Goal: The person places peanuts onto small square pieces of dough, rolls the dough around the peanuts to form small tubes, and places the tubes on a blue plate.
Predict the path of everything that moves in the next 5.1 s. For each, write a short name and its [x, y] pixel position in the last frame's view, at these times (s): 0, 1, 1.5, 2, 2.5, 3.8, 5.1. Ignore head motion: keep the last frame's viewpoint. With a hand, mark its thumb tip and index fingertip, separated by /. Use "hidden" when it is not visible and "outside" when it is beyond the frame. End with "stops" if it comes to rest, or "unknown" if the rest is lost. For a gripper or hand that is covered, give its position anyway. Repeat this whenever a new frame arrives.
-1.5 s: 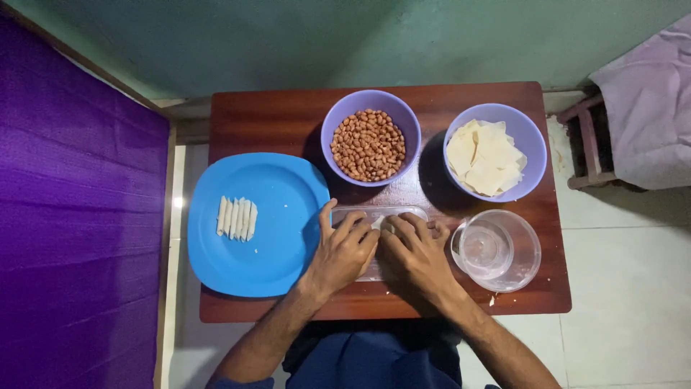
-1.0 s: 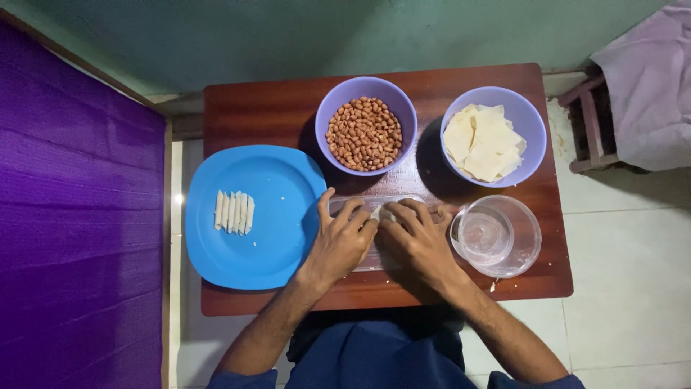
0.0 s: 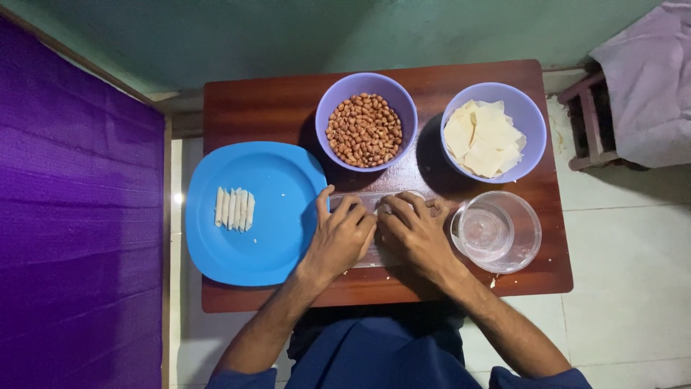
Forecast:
pale rolled dough tube: [379, 211] [379, 213] [379, 213] [380, 212] [375, 218] [375, 230] [381, 236]
left hand: [373, 223]/[371, 221] [374, 222]/[371, 222] [374, 221]/[373, 218] [374, 221]/[374, 216] [377, 229]/[376, 226] [377, 236]/[381, 230] [384, 244]/[390, 231]
right hand: [386, 228]/[380, 218] [387, 224]/[382, 218] [387, 223]/[383, 218] [386, 223]/[383, 216] [382, 223]/[382, 217] [437, 239]/[465, 220] [409, 271]/[417, 272]

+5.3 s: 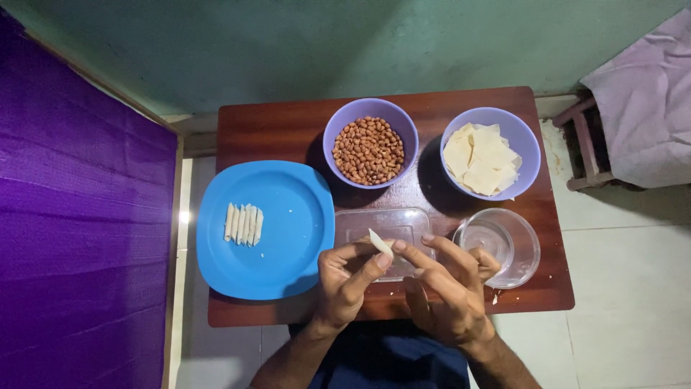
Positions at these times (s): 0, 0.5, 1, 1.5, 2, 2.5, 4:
pale rolled dough tube: [385, 249] [382, 246] [384, 242] [386, 235] [397, 239] [387, 236] [385, 222]
left hand: [388, 255]/[395, 253] [384, 255]/[392, 243] [384, 247]/[393, 239] [385, 239]/[394, 230] [397, 244]/[404, 236] [390, 243]/[398, 234] [392, 229]/[386, 226]
right hand: [414, 273]/[416, 284] [416, 274]/[415, 280] [434, 270]/[435, 273] [456, 265]/[483, 253] [445, 264]/[456, 257] [417, 256]/[415, 259] [397, 237]/[392, 219]

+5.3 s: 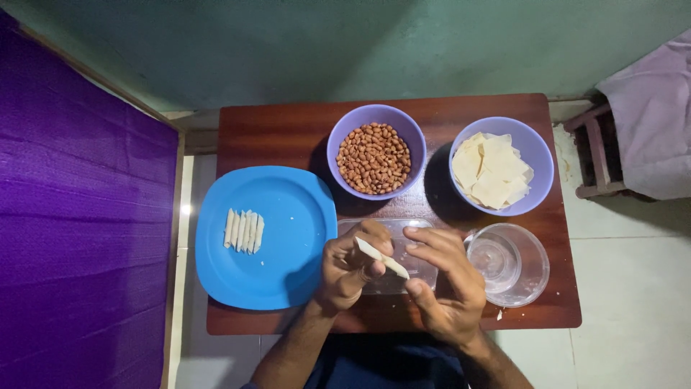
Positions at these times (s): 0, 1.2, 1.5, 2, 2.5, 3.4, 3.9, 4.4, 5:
left hand: [381, 267]/[388, 257] [399, 263]/[402, 256] [398, 262]/[399, 253] [392, 256]/[398, 245] [387, 266]/[386, 261] [388, 270]/[390, 258] [390, 263]/[393, 252] stops
right hand: [408, 282]/[408, 251] [395, 313]/[408, 268] [398, 310]/[410, 266] [400, 305]/[416, 264] [399, 286]/[396, 251] [407, 314]/[424, 273] [390, 313]/[408, 273] [392, 311]/[407, 269] [399, 266]/[403, 250]

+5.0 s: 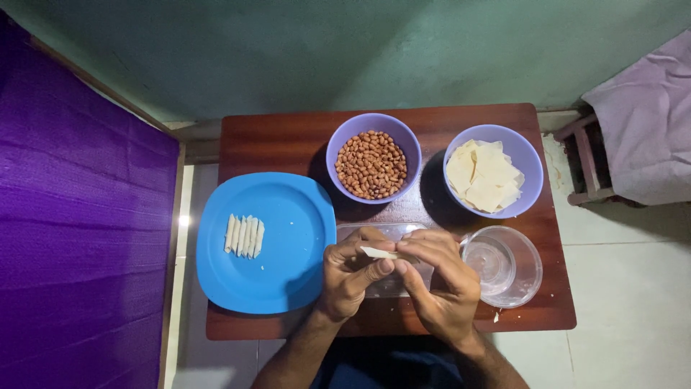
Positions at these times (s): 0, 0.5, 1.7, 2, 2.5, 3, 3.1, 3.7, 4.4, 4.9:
left hand: [390, 261]/[391, 249] [395, 260]/[393, 253] [396, 260]/[398, 250] [399, 261]/[401, 249] [397, 260]/[399, 250] [397, 258]/[399, 248] [398, 260]/[400, 248] [392, 257]/[395, 246] [390, 257]/[385, 232] [394, 257]/[388, 246]
right hand: [397, 263]/[400, 247] [399, 267]/[398, 255] [413, 273]/[423, 271] [411, 265]/[415, 264] [414, 269]/[424, 260] [407, 281]/[424, 268] [415, 277]/[416, 260] [407, 264]/[418, 252] [392, 269]/[410, 252] [389, 292]/[405, 268]

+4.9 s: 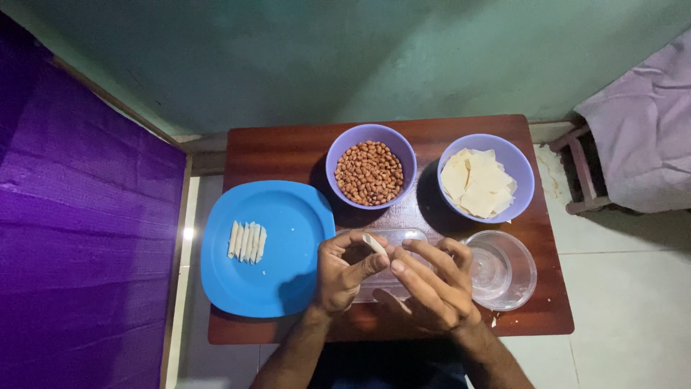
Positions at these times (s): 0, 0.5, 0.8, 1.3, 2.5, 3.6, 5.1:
left hand: [389, 258]/[384, 248] [390, 259]/[382, 239] [392, 263]/[384, 236] [382, 266]/[374, 238] [377, 262]/[367, 234] [372, 250]/[355, 219] [372, 253]/[349, 246]
right hand: [384, 290]/[398, 265] [399, 281]/[422, 250] [411, 301]/[431, 268] [382, 292]/[403, 269] [382, 284]/[397, 261] [471, 274]/[489, 273] [380, 279]/[387, 249]

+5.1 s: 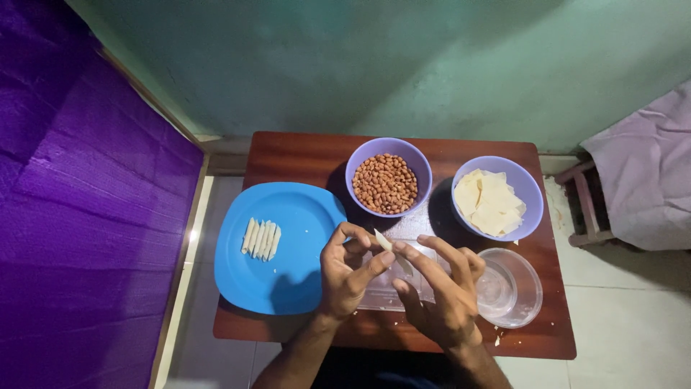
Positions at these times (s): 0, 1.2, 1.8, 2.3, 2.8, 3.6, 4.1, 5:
pale rolled dough tube: [393, 252] [390, 244] [388, 247] [395, 250] [396, 257] [399, 264] [400, 258] [369, 256]
left hand: [389, 256]/[367, 247] [395, 253]/[366, 241] [394, 257]/[363, 243] [398, 258]/[376, 239] [398, 265]/[378, 231] [403, 275]/[385, 249] [398, 259]/[389, 261] [371, 264]/[349, 256]
right hand: [398, 278]/[407, 250] [393, 270]/[399, 244] [394, 273]/[399, 249] [403, 267]/[404, 250] [400, 275]/[411, 255] [409, 272]/[416, 256] [400, 270]/[410, 242] [372, 261]/[380, 238]

